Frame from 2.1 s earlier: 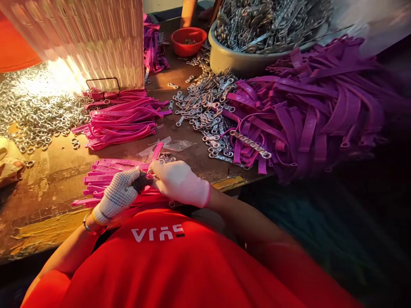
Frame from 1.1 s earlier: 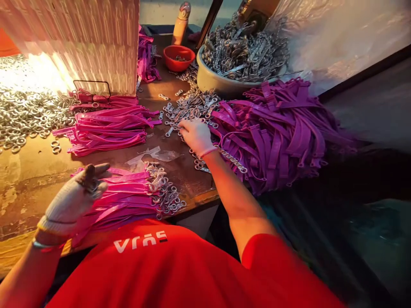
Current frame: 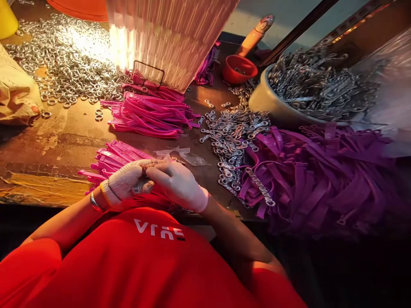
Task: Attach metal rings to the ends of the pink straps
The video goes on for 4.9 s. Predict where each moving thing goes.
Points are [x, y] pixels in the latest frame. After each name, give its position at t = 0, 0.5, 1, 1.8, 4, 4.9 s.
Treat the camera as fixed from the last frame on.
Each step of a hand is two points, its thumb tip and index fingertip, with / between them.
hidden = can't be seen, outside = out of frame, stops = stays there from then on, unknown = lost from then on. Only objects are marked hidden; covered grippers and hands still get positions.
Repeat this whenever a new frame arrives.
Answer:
metal ring connector: [145, 170] [158, 172] [150, 175] [162, 166] [184, 142] [154, 162]
left hand: [159, 172]/[161, 173] [159, 171]/[159, 173] [154, 172]/[158, 167] [159, 166]/[160, 168] [183, 134]/[181, 132] unknown
right hand: [154, 177]/[146, 178] [162, 171]/[159, 162] [156, 182]/[149, 178] [165, 166]/[166, 162] [189, 143]/[183, 141] [160, 162]/[155, 152]

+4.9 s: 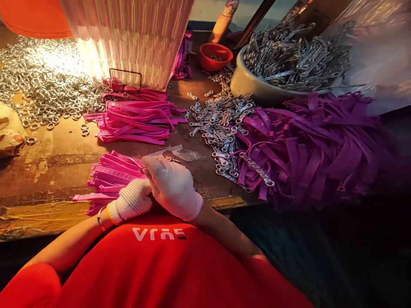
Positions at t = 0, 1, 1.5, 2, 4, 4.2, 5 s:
pink strap: [140, 167] [136, 158] [133, 160] [145, 170] hidden hidden hidden
metal ring connector: hidden hidden hidden hidden [172, 152] [182, 152] [154, 167]
right hand: [152, 170]/[145, 161] [152, 177]/[146, 164] [151, 181]/[157, 176] [210, 138]/[210, 136] [177, 156]/[172, 157] [187, 156]/[180, 155] [159, 170]/[155, 167]

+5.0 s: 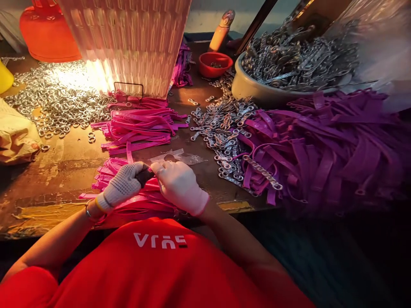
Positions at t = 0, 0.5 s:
left hand: [152, 172]/[146, 181] [152, 182]/[151, 187]

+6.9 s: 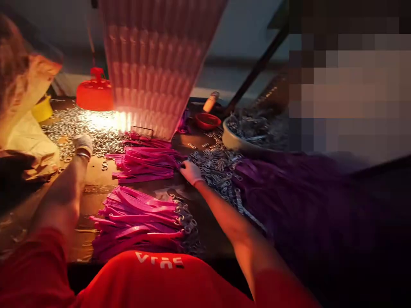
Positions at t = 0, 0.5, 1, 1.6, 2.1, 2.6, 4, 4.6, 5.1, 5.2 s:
pink strap: hidden hidden hidden hidden hidden hidden [159, 167] [153, 198] [154, 219] [158, 224]
handful of metal rings: hidden hidden [107, 164] [140, 189] [146, 203] [153, 201] [148, 202] [129, 224] [141, 227] [142, 219]
metal ring connector: hidden hidden hidden [149, 179] [154, 193] [159, 195] [180, 179] hidden hidden hidden
right hand: [177, 168]/[181, 164] [189, 167]/[188, 167] [187, 177]/[183, 175] [148, 181]/[144, 174] [154, 194]/[149, 190] [159, 197]/[169, 206] [181, 172]/[174, 179] [156, 219]/[151, 222] [166, 245]/[163, 254] [169, 251]/[167, 262]

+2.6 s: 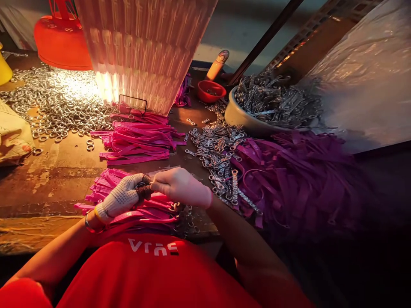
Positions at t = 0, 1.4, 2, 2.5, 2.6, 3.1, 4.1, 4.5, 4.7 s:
pink strap: hidden [150, 149] [142, 188] [145, 210] [149, 216] [137, 205] [159, 186] stops
handful of metal rings: [143, 189] [138, 190] [118, 214] [131, 217] [132, 208] [114, 182] [152, 186] [153, 186] [151, 190]
metal ring connector: [150, 182] [175, 163] hidden hidden hidden hidden hidden hidden hidden
left hand: [155, 186]/[150, 193] [149, 174]/[152, 172] [125, 194]/[133, 199] [142, 195]/[143, 201] [141, 189]/[144, 192] [121, 164]/[122, 166] [168, 187]/[162, 192] [170, 188]/[159, 194] [168, 184]/[155, 195]
right hand: [150, 184]/[161, 193] [177, 155]/[168, 162] [147, 211]/[141, 214] [158, 240]/[155, 248] [161, 246]/[159, 255] [148, 250]/[144, 257] [174, 189]/[168, 186] [167, 184]/[160, 178] [166, 183]/[161, 173]

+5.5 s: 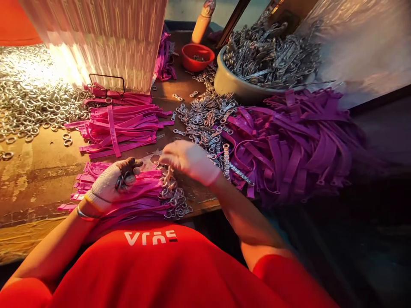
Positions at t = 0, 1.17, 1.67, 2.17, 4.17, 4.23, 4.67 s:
pink strap: [112, 131] [112, 131] [112, 131] hidden [135, 172] [130, 169] hidden
handful of metal rings: [125, 178] [127, 191] [118, 187] hidden [93, 183] [103, 184] [127, 177]
metal ring connector: hidden [140, 171] [134, 174] [138, 162] [165, 172] hidden hidden
left hand: [137, 160]/[142, 167] [138, 173]/[141, 178] [130, 169]/[129, 175] unknown
right hand: [159, 158]/[164, 156] [143, 171]/[135, 161] [136, 174]/[141, 183] [140, 165]/[136, 167] [161, 167]/[166, 165] [171, 148]/[173, 149] [183, 136]/[180, 136]

